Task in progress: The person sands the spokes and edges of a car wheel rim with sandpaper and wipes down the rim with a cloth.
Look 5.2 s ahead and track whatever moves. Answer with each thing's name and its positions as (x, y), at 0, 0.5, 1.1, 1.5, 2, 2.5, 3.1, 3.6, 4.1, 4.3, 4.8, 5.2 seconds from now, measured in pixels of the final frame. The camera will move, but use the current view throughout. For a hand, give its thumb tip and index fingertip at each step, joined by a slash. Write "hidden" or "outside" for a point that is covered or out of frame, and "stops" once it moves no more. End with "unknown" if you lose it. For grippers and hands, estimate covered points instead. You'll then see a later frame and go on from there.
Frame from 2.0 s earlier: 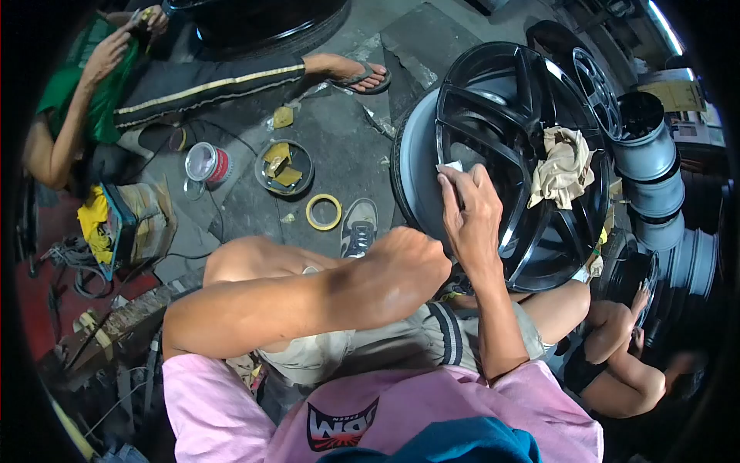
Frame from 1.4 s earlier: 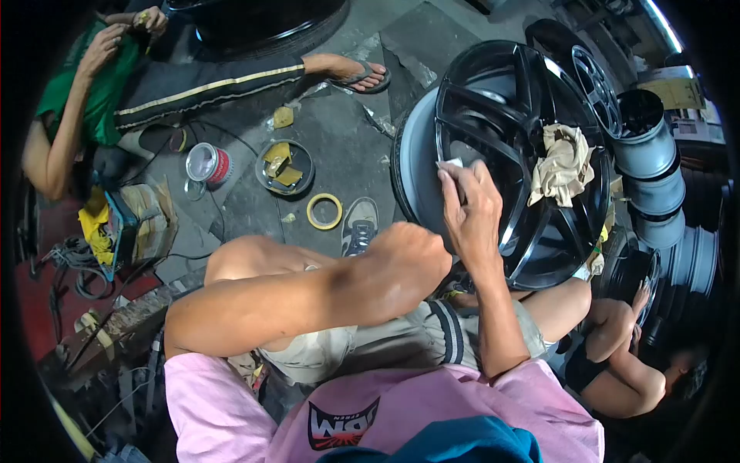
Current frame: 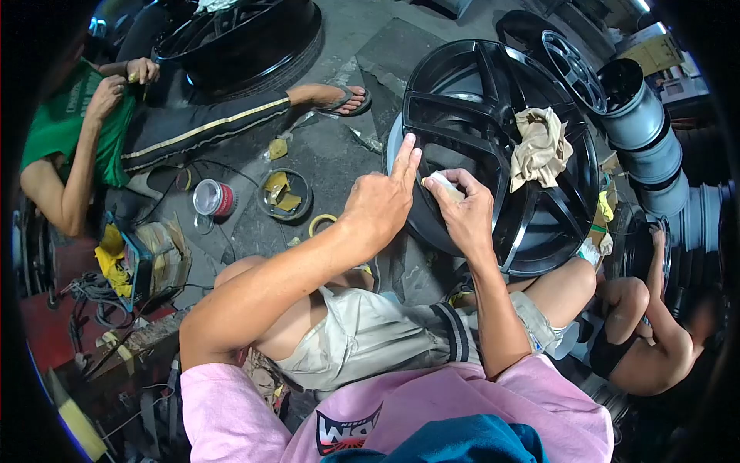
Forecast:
folded piece of sandpaper: (445, 186) (427, 173) (429, 170) (425, 161) (429, 174) (424, 164) (425, 162) (427, 165) (425, 156) (429, 175) (454, 177) (459, 177)
left hand: (387, 193)/(409, 151) (414, 276)/(427, 256) (397, 272)/(401, 263) (399, 276)/(402, 269) (397, 279)/(405, 263) (409, 281)/(405, 280) (404, 274)/(406, 265) (405, 272)/(406, 264) (400, 262)/(406, 254) (401, 244)/(407, 231) (380, 194)/(404, 148) (414, 247)/(433, 212)
right hand: (430, 180)/(437, 173) (422, 170)/(429, 173) (416, 163)/(428, 172) (412, 157)/(425, 162) (414, 167)/(428, 173) (412, 158)/(425, 164) (414, 158)/(427, 166) (416, 162)/(429, 169) (413, 154)/(427, 163) (419, 171)/(432, 179) (451, 175)/(454, 182) (464, 174)/(460, 179)

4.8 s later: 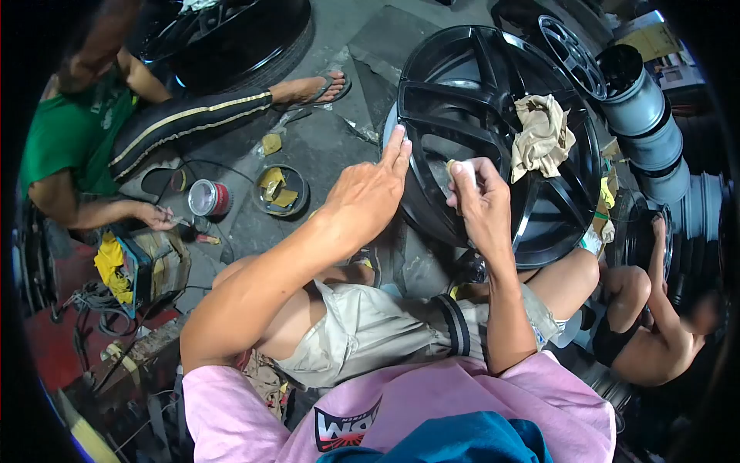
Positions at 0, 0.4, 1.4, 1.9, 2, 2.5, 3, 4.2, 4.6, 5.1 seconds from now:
folded piece of sandpaper: (453, 170) (458, 169) (435, 177) (428, 205) (429, 207) (425, 167) (414, 174) (414, 179) (413, 166) (412, 167)
small black sanding block: hidden hidden (386, 156) (362, 140) (358, 137) (333, 121) (335, 132) (347, 146) (350, 150) (352, 145)
left hand: (376, 190)/(400, 141) (414, 244)/(432, 206) (415, 179)/(407, 180) (424, 182)/(417, 179) (427, 182)/(421, 179) (363, 125)/(353, 122) (355, 136)/(343, 132) (355, 143)/(347, 139) stops
right hand: (450, 168)/(454, 175) (463, 167)/(460, 172) (430, 201)/(440, 168) (426, 194)/(430, 188) (440, 186)/(437, 183) (426, 184)/(429, 168) (421, 183)/(415, 163) (421, 189)/(411, 169) (416, 181)/(413, 159) (422, 180)/(411, 156)

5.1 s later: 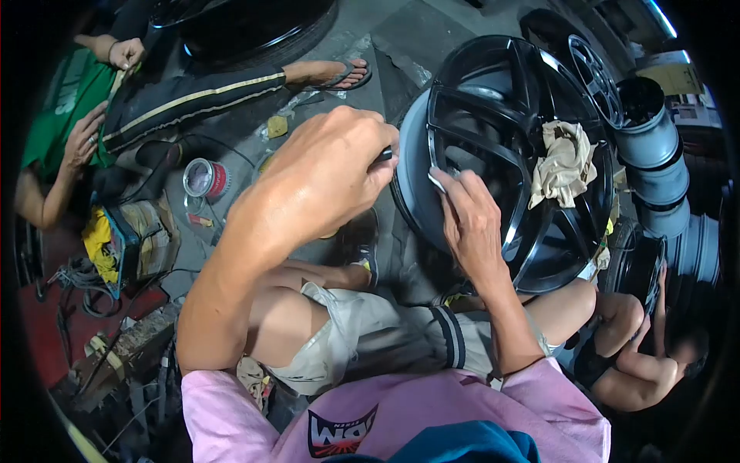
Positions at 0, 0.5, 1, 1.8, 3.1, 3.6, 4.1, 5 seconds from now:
folded piece of sandpaper: (437, 182) (435, 177) (436, 192) (430, 175) (433, 189) (468, 210) (485, 195) (473, 212)
small black sanding block: (384, 155) (385, 163) (383, 159) (387, 168) (403, 175) hidden hidden hidden
left hand: (389, 160)/(381, 152) (388, 165)/(383, 155) (388, 166)/(385, 158) (390, 173)/(390, 164) (399, 180)/(399, 171) (403, 181)/(423, 148) (393, 212)/(430, 157) (430, 269)/(433, 258)
right hand: (444, 197)/(438, 171) (441, 196)/(437, 168) (446, 209)/(443, 180) (443, 199)/(437, 165) (449, 214)/(440, 178) (471, 238)/(464, 215) (481, 192)/(477, 190) (456, 207)/(462, 198)

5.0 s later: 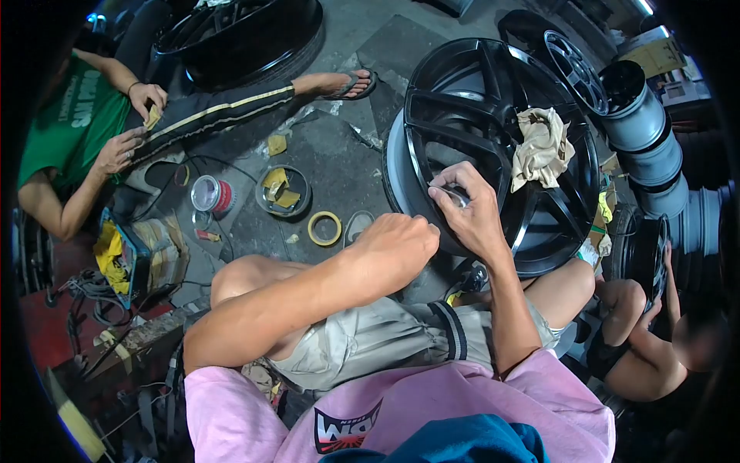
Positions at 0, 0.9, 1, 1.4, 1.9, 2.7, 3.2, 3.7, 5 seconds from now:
folded piece of sandpaper: (452, 194) (452, 182) (454, 180) (442, 179) (434, 172) (430, 170) (428, 164) (430, 168) (506, 228)
left hand: (416, 250)/(419, 240) (405, 243)/(408, 238) (402, 242)/(406, 236) (401, 245)/(406, 238) (407, 250)/(411, 242) (409, 248)/(413, 238) (410, 250)/(418, 238) (410, 251)/(422, 235) (386, 210)/(414, 162)
right hand: (436, 191)/(440, 183) (437, 169)/(443, 168) (440, 168)/(447, 167) (430, 175)/(434, 161) (422, 167)/(435, 158) (416, 157)/(430, 151) (416, 159)/(430, 150) (420, 163)/(432, 152) (492, 221)/(511, 208)

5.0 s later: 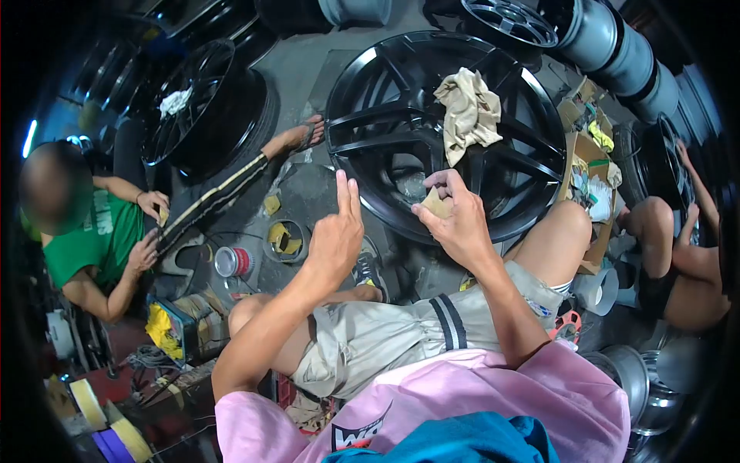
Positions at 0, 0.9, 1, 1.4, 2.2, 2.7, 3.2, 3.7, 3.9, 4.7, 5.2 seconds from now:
folded piece of sandpaper: (436, 204) (482, 233) (483, 241) (507, 222) (353, 188) (341, 184) (341, 184) (343, 188) (339, 183) (344, 189) (339, 181)
left hand: (338, 229)/(343, 182) (459, 236)/(450, 223) (460, 243)/(450, 231) (446, 248)/(446, 239) (363, 262)/(363, 254) (417, 316)/(416, 308) (410, 308)/(405, 304) (373, 277)/(372, 269) (364, 267)/(363, 258) (400, 279)/(390, 266) (395, 290)/(394, 275)
right hand: (418, 203)/(432, 183) (468, 243)/(470, 237) (476, 236)/(474, 232) (504, 204)/(504, 213) (359, 193)/(346, 183) (350, 194)/(339, 183) (348, 190)/(340, 182) (349, 196)/(342, 186) (348, 193)/(340, 183) (351, 194)/(341, 185) (349, 190)/(337, 178)

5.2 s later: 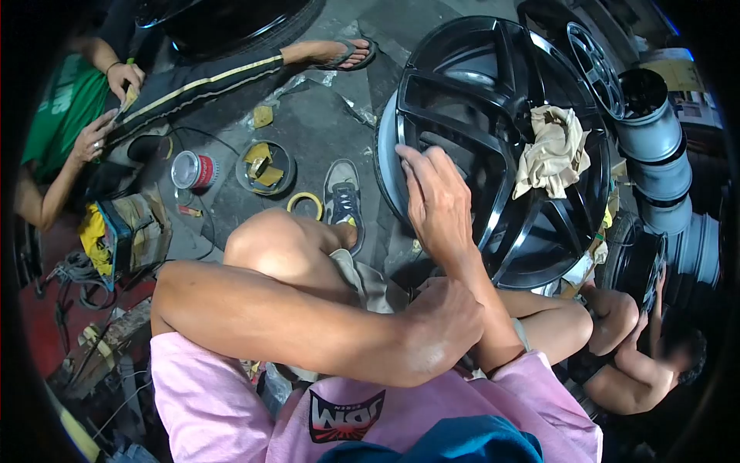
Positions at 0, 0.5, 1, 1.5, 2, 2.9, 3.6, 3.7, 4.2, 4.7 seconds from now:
folded piece of sandpaper: (402, 155) (453, 174) (438, 179) (438, 179) (432, 174) (425, 173) (419, 165) (422, 168) (419, 153) (416, 157)
left hand: (442, 341)/(447, 325) (441, 335)/(441, 324) (429, 297)/(436, 299) (442, 314)/(441, 313) (445, 308)/(453, 302) (446, 331)/(449, 318) (444, 335)/(448, 323) (444, 331)/(451, 316) (437, 335)/(451, 318) (421, 290)/(413, 286)
right hand: (409, 173)/(403, 151) (436, 157)/(433, 148) (416, 166)/(421, 169) (414, 169)/(423, 174) (415, 166)/(421, 168) (409, 166)/(422, 171) (405, 162)/(417, 166) (407, 160)/(419, 166) (405, 148)/(417, 153) (409, 156)/(421, 157)

